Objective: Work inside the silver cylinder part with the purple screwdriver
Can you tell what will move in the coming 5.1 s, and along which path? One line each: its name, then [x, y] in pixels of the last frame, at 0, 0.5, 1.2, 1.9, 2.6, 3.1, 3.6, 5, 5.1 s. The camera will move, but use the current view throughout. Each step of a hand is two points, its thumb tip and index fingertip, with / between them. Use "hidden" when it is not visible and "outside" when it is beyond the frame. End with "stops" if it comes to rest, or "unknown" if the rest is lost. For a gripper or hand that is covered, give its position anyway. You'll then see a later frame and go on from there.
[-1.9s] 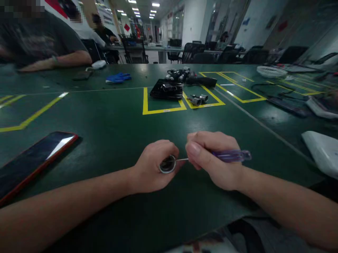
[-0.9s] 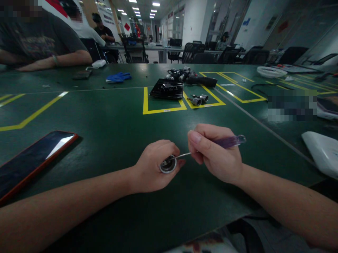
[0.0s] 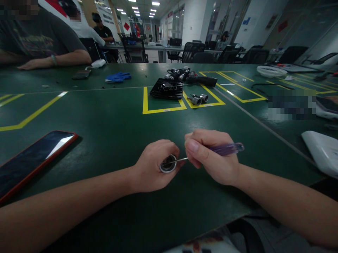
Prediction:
purple screwdriver: [213, 151] [212, 152] [215, 148] [212, 147] [212, 145] [217, 162] [215, 154] [215, 160] [214, 162]
right hand: [185, 146]/[198, 166] [183, 148]/[198, 168] [187, 141]/[202, 162] [184, 140]/[200, 162] [182, 139]/[199, 160] [187, 155]/[204, 172] [183, 151]/[206, 167] [183, 158]/[207, 173] [182, 159]/[208, 174]

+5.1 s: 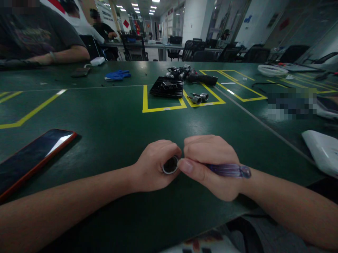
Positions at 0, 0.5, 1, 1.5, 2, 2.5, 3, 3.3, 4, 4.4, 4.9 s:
purple screwdriver: [213, 168] [216, 164] [215, 169] [215, 165] [214, 163] [214, 165] [215, 165] [216, 165] [217, 164] [214, 165] [213, 155]
right hand: [179, 164]/[207, 180] [182, 159]/[203, 176] [180, 168]/[208, 181] [180, 158]/[202, 175] [180, 161]/[204, 178] [179, 162]/[204, 179] [179, 162]/[202, 179] [181, 159]/[203, 177] [181, 159]/[201, 176] [179, 162]/[204, 179] [179, 153]/[202, 171]

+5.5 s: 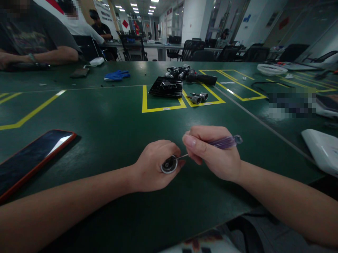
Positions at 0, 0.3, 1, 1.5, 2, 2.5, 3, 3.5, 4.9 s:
purple screwdriver: [213, 145] [216, 152] [213, 143] [212, 153] [211, 143] [217, 146] [212, 149] [210, 142] [216, 166]
right hand: [183, 140]/[200, 161] [183, 146]/[205, 166] [183, 140]/[201, 161] [180, 149]/[204, 166] [182, 140]/[201, 161] [183, 145]/[203, 163] [179, 148]/[203, 165] [181, 139]/[199, 161] [181, 159]/[203, 177]

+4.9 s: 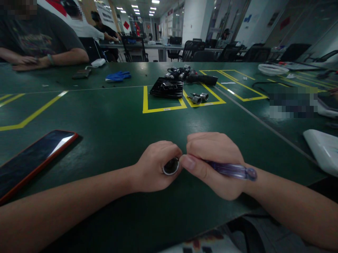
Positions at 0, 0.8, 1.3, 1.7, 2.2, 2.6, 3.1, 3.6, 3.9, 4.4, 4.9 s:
purple screwdriver: [216, 167] [206, 143] [212, 143] [221, 172] [213, 154] [211, 146] [214, 158] [215, 159] [217, 163] [248, 183] hidden
silver cylinder part: [171, 166] [170, 166] [169, 165] [170, 165] [171, 165] [170, 164] [170, 165] [171, 165] [171, 170] [175, 189] [178, 200]
left hand: [183, 164]/[178, 165] [181, 162]/[183, 158] [184, 163]/[179, 161] [184, 164]/[175, 167] [184, 163]/[180, 161] [183, 162]/[180, 161] [183, 163]/[179, 164] [184, 163]/[179, 164] [187, 168]/[184, 165] [193, 187]/[183, 189] [199, 200]/[188, 196]
right hand: [182, 160]/[204, 178] [174, 159]/[184, 142] [196, 148]/[198, 157] [200, 182]/[204, 182] [196, 157]/[198, 162] [195, 148]/[198, 160] [199, 163]/[203, 169] [201, 169]/[204, 172] [201, 169]/[202, 173] [223, 191]/[221, 198] unknown

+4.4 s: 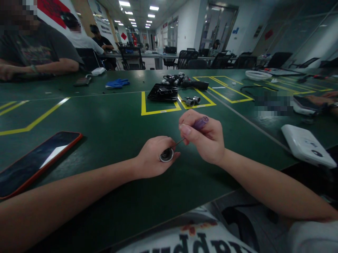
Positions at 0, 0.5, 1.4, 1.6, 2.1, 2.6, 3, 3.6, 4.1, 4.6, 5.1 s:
purple screwdriver: [193, 128] [180, 124] [192, 139] [195, 138] [190, 137] [194, 132] [197, 131] [193, 135] [193, 133] [199, 139] [193, 145]
silver cylinder part: [166, 155] [167, 157] [169, 161] stops
left hand: [178, 153]/[171, 154] [180, 157]/[174, 155] [182, 160]/[176, 159] [182, 160]/[176, 159] [182, 161]/[176, 160] [181, 159]/[173, 162] [182, 161]/[174, 163] [182, 161]/[175, 162] [181, 160]/[175, 162] [181, 159]/[176, 159] [181, 158]/[180, 154]
right hand: [181, 130]/[185, 140] [161, 127]/[173, 140] [175, 143]/[182, 153] [175, 143]/[182, 152] [172, 141]/[181, 152] [176, 130]/[183, 143] [181, 130]/[186, 144] [175, 140]/[184, 150] [177, 135]/[184, 146] [181, 143]/[187, 153] [176, 147]/[185, 157]

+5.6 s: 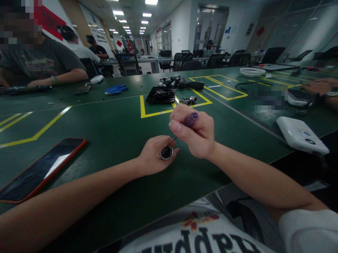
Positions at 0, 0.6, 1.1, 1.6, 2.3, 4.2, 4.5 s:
purple screwdriver: [185, 124] [182, 126] [182, 127] [182, 126] [183, 127] [176, 154] [178, 141]
silver cylinder part: [166, 153] [166, 152] [167, 152] [166, 152] [165, 150] hidden [159, 141]
right hand: [172, 126]/[176, 137] [169, 127]/[176, 139] [168, 129]/[173, 139] [169, 128]/[173, 138] [168, 129]/[174, 138] [161, 155]/[166, 156] [166, 142]/[168, 145]

